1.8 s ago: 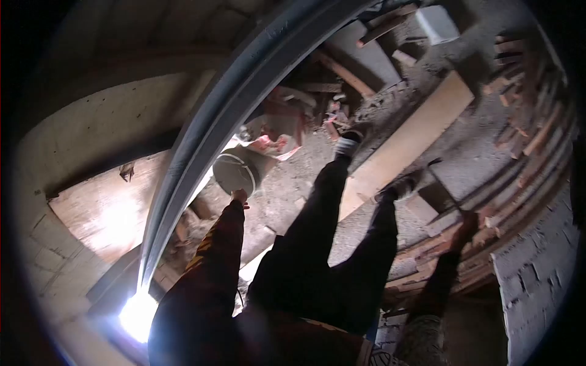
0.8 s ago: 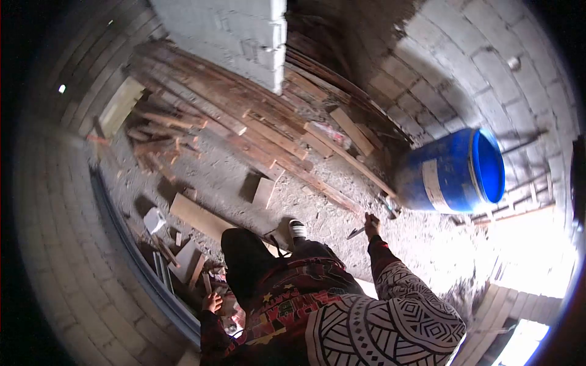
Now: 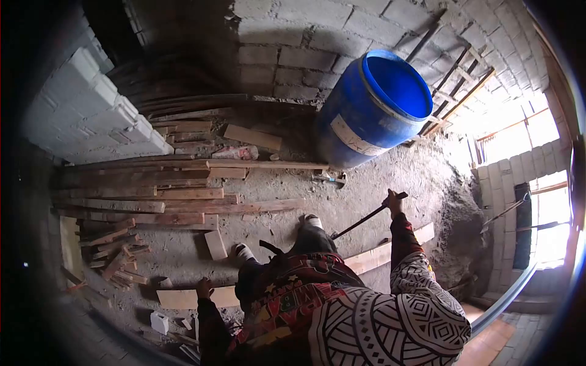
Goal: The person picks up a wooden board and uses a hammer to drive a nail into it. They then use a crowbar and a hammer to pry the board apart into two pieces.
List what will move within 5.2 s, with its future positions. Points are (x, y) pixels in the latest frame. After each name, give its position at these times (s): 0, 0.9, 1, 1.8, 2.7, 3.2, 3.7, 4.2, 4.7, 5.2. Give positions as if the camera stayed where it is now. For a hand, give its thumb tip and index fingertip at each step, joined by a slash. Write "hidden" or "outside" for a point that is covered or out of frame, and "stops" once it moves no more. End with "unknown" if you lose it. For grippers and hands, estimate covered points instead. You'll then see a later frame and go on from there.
dark metal crowbar: (366, 218) (355, 195) (348, 194) (356, 182) (313, 231) stops
small scraper with black handle: hidden hidden hidden hidden (326, 158) (261, 205) (285, 219) hidden hidden hidden
left hand: (203, 274)/(207, 275) (275, 309)/(271, 315) (280, 301)/(274, 309) (285, 297)/(278, 301) (320, 254)/(316, 255) (315, 254)/(309, 257) (309, 263)/(308, 265) (321, 265)/(321, 264) (315, 275)/(315, 273) (298, 275)/(297, 272)
right hand: (389, 186)/(386, 194) (378, 168)/(375, 174) (374, 167)/(371, 172) (372, 156)/(373, 161) (323, 175)/(323, 174) (273, 201)/(274, 197) (304, 239)/(304, 235) (297, 232)/(296, 230) (276, 261)/(278, 257) (262, 287)/(262, 281)

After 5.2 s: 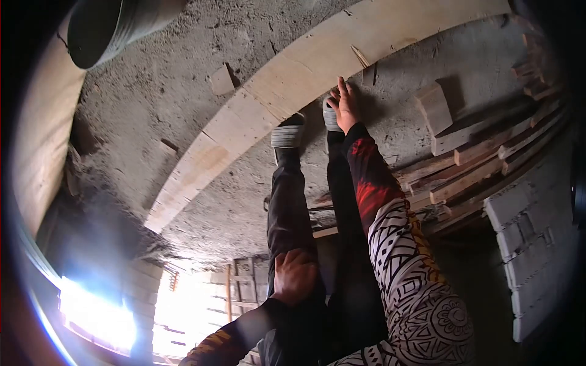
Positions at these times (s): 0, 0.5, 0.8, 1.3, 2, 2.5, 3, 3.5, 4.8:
long plywood board with wooden rails: (252, 112) (268, 99) (254, 111) (251, 114) (263, 118) (262, 119) (256, 101) (233, 93) (170, 184)
left hand: (311, 266)/(314, 265) (322, 261)/(329, 260) (313, 265)/(316, 262) (303, 269)/(305, 265) (306, 264)/(309, 263) (302, 261)/(306, 261) (304, 262)/(307, 261) (303, 263)/(305, 261) (299, 290)/(307, 281)
right hand: (340, 80)/(340, 81) (349, 65)/(347, 70) (337, 66)/(330, 67) (333, 64)/(334, 64) (329, 72)/(349, 87) (351, 74)/(347, 76) (329, 48)/(333, 57) (286, 20)/(296, 28) (410, 263)/(418, 258)

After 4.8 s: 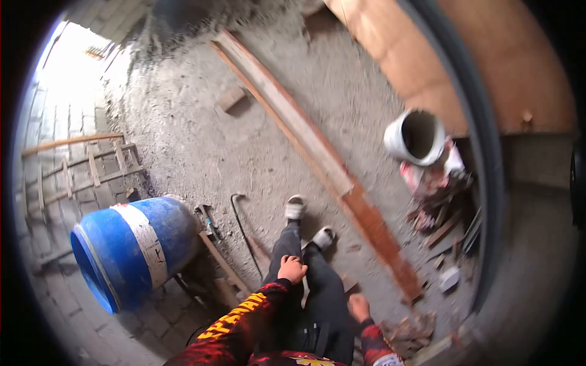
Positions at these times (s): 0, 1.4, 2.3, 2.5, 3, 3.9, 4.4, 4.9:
claw hammer with blue and black handle: (209, 222) (209, 222) (209, 222) (209, 222) (207, 212) (176, 66) (237, 187) (194, 116)
left hand: (304, 264)/(300, 266) (195, 285)/(203, 283) (206, 228)/(207, 233) (211, 224)/(208, 230) (208, 211)/(215, 216) (131, 90)/(146, 102) (115, 106)/(120, 123) (128, 78)/(138, 91)
right hand: (352, 295)/(350, 297) (218, 142)/(227, 143) (219, 184)/(219, 173) (223, 184)/(226, 178) (226, 183)/(227, 178) (170, 64)/(169, 73) (230, 199)/(233, 211) (188, 116)/(190, 126)

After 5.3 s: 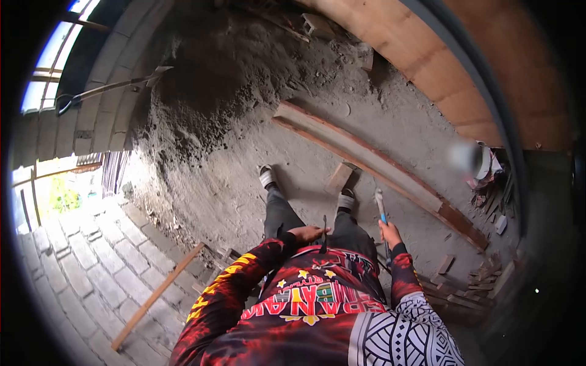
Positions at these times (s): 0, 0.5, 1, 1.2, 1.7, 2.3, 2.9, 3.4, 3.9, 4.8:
long plywood board with wooden rails: (403, 179) (403, 179) (403, 179) (403, 179) (403, 179) (403, 179) (341, 140) (346, 147) (345, 153) (324, 148)
claw hammer with blue and black handle: (383, 218) (320, 204) (284, 191) (288, 196) (286, 189) (280, 177) (286, 171) (284, 173) (281, 174) (277, 175)
left hand: (329, 227)/(321, 232) (275, 227)/(276, 231) (248, 209)/(242, 210) (257, 198)/(248, 199) (254, 194)/(246, 195) (259, 153)/(255, 151) (280, 124)/(281, 117) (275, 133)/(275, 128) (271, 143)/(271, 138) (267, 159)/(262, 155)
right hand: (379, 218)/(379, 225) (319, 200)/(315, 209) (280, 185)/(280, 193) (284, 191)/(284, 197) (281, 187)/(281, 192) (277, 173)/(276, 177) (282, 165)/(281, 171) (281, 166)/(280, 172) (279, 167)/(277, 172) (271, 172)/(272, 175)

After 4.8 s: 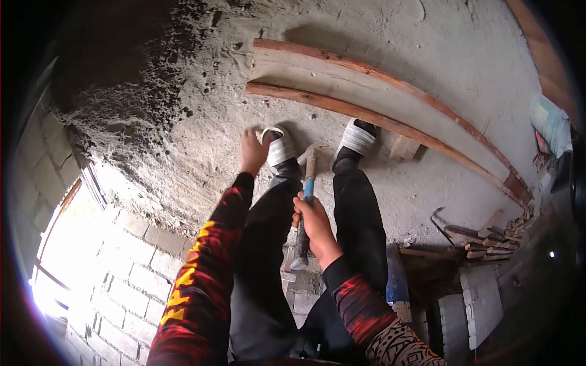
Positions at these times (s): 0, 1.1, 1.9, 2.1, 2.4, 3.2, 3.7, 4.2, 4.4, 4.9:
long plywood board with wooden rails: (426, 119) (422, 120) (424, 170) (448, 191) (460, 194) (426, 191) (414, 199) (386, 156) (386, 154) (382, 160)
claw hammer with blue and black handle: (309, 188) (303, 187) (362, 223) (394, 216) (417, 180) (383, 170) (349, 172) (338, 162) stops
short wooden block: (405, 147) (405, 147) (405, 147) (405, 147) (405, 147) (405, 147) (405, 147) (405, 147) (405, 147) (355, 132)
left hand: (271, 134)/(258, 123) (286, 79)/(289, 88) (279, 123)/(282, 126) (280, 124)/(281, 130) (273, 125)/(274, 132) (280, 107)/(282, 117) (275, 112)/(276, 119) (283, 100)/(283, 104) stops
right hand: (296, 197)/(297, 194) (288, 199)/(292, 192) (354, 235)/(354, 230) (392, 213)/(390, 219) (413, 178)/(413, 176) (373, 179)/(374, 174) (353, 179)/(356, 171) (354, 166)/(348, 153) (381, 148)/(382, 130) (363, 141)/(370, 120)

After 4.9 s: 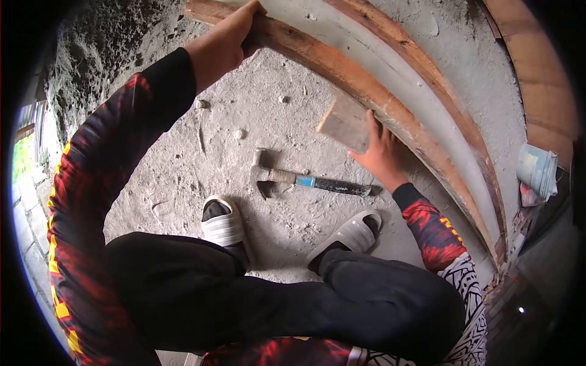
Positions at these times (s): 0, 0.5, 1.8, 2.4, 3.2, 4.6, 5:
long plywood board with wooden rails: (430, 114) (409, 147) (355, 120) (334, 107) stops
claw hammer with blue and black handle: (306, 181) (306, 181) (301, 121) (246, 58) (236, 60) (182, 19) (247, 57)
left hand: (264, 9)/(257, 23) (242, 59)/(242, 70) (190, 59)/(180, 66) (192, 57)/(194, 61) outside (159, 38)/(163, 38) (168, 43)/(171, 44)
right hand: (353, 150)/(374, 111) (322, 197)/(317, 183) (312, 135)/(329, 130) (252, 62)/(272, 83) (238, 71)/(247, 98) (190, 25)/(227, 51) (258, 64)/(283, 91)

